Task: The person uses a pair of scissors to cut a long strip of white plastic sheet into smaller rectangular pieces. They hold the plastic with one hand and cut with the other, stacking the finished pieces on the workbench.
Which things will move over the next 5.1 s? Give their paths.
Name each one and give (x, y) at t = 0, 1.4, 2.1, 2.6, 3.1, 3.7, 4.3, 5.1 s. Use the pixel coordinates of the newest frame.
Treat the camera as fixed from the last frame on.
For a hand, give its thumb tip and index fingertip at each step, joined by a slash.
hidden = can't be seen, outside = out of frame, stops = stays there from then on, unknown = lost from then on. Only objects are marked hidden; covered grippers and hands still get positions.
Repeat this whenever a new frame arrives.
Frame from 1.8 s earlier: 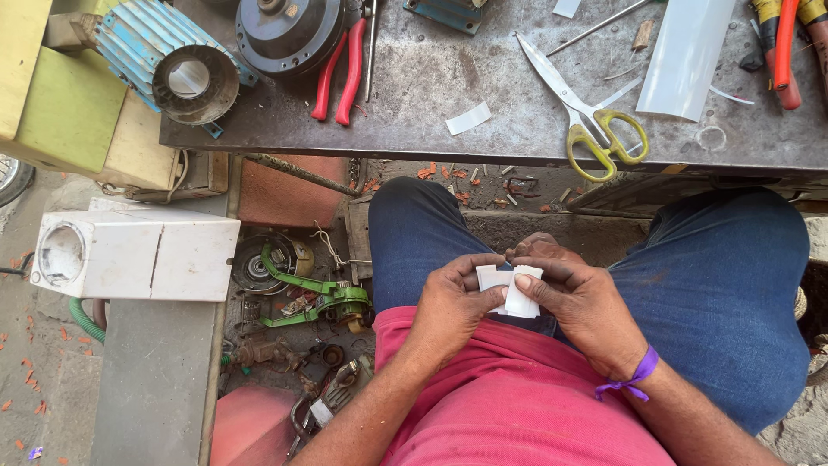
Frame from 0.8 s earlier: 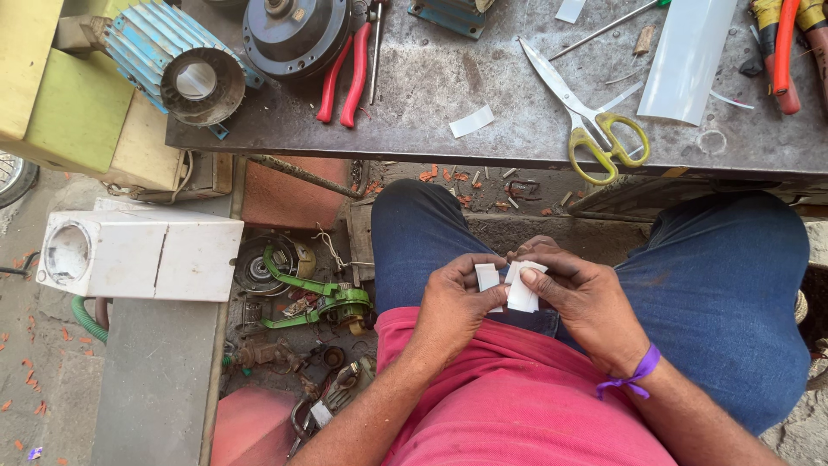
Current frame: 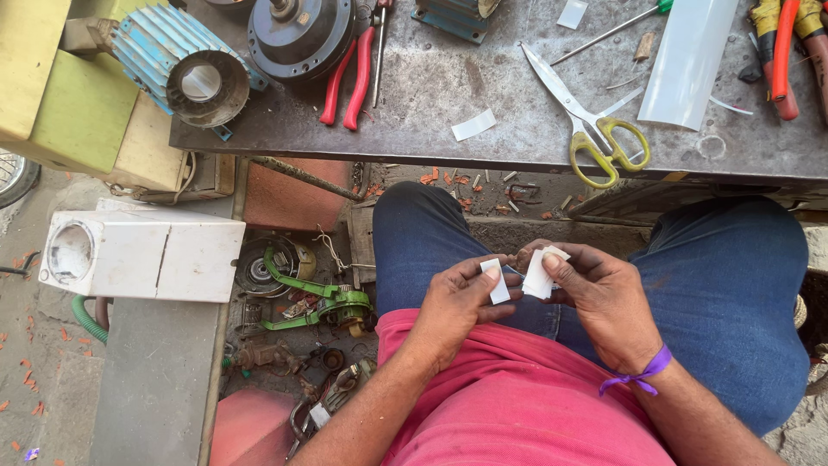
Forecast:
stack of small white plastic pieces: (541, 273) (509, 286) (508, 294) (504, 300) (511, 285) (510, 288) (509, 293) (506, 285)
left hand: (492, 267)/(503, 260) (510, 269)/(529, 270) (499, 286)/(520, 285) (499, 288)/(520, 285) (510, 277)/(529, 281) (510, 284)/(526, 281) (510, 280)/(527, 280) (521, 281)/(536, 263)
right hand: (552, 262)/(537, 254) (505, 319)/(536, 228) (510, 324)/(556, 232) (510, 325)/(553, 235) (515, 319)/(553, 218) (514, 317)/(558, 217) (519, 318)/(559, 217) (515, 312)/(509, 248)

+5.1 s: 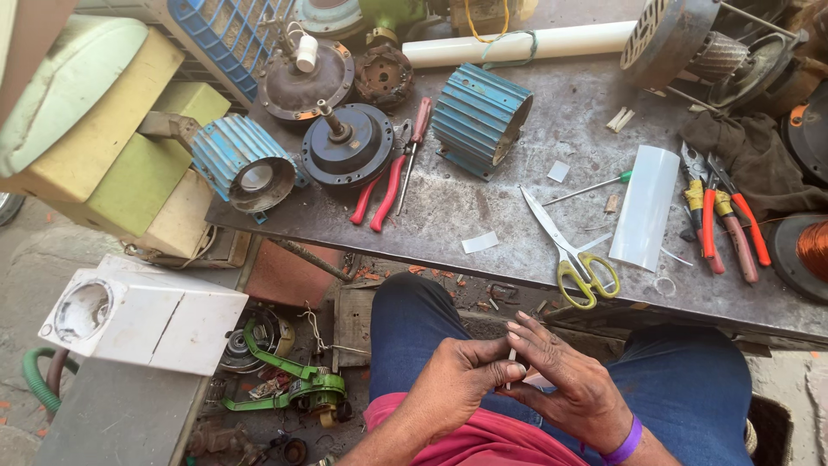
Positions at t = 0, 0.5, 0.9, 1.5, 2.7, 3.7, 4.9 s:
long white plastic sheet: (644, 207) (644, 207) (644, 207) (644, 207) (691, 214) (622, 365) (559, 355)
stack of small white plastic pieces: (511, 364) (517, 380) (528, 424) (507, 351) (434, 216) stops
left hand: (517, 367)/(528, 353) (522, 392)/(534, 384) (534, 441)/(545, 407) (505, 348)/(521, 337) (693, 263)/(637, 230) (596, 425)/(562, 360) (517, 315)/(477, 260)
right hand: (508, 399)/(509, 335) (509, 416)/(529, 341) (520, 458)/(530, 408) (518, 405)/(519, 331) (712, 376)/(698, 356) (637, 376)/(613, 373) (620, 399)/(614, 386)

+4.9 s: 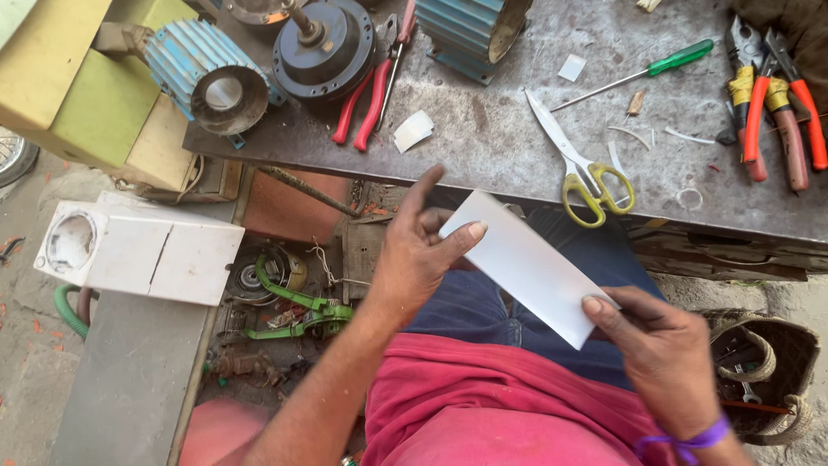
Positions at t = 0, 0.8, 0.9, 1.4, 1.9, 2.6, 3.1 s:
long white plastic sheet: (528, 268) (533, 212) (531, 210) (535, 209) (542, 207) (537, 210) (499, 201)
small white plastic rectangle: hidden (529, 293) (520, 293) (522, 296) (526, 295) (516, 301) (501, 288)
left hand: (478, 227)/(443, 173) (515, 292)/(518, 263) (512, 297)/(513, 267) (504, 298)/(506, 268) (498, 297)/(502, 285) (505, 300)/(508, 296) (495, 286)/(500, 291)
right hand: (590, 310)/(588, 298) (552, 301)/(556, 281) (539, 299)/(542, 279) (549, 298)/(547, 277) (555, 296)/(553, 279) (548, 302)/(544, 287) (584, 224)/(596, 204)

